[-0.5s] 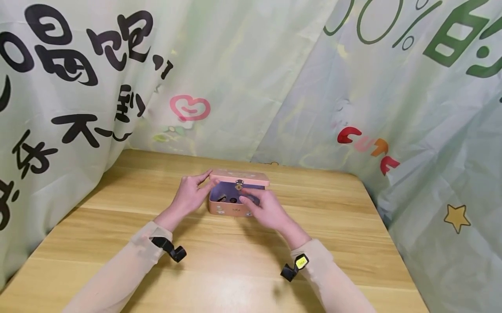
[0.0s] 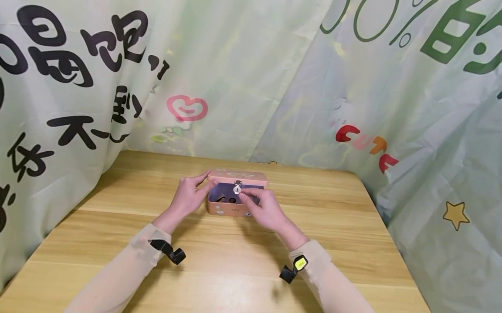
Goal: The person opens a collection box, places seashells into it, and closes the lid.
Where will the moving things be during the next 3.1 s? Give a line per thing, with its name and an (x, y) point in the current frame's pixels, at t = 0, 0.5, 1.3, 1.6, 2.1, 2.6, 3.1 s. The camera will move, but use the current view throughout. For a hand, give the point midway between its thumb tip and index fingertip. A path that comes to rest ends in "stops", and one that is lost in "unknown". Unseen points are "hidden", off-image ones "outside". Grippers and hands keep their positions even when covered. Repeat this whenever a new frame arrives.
left hand: (217, 175) (217, 178) (217, 182) (217, 183) (217, 190) (217, 195) (217, 197)
right hand: (242, 195) (244, 196) (242, 199) (241, 202) (240, 211) (240, 217) (241, 218)

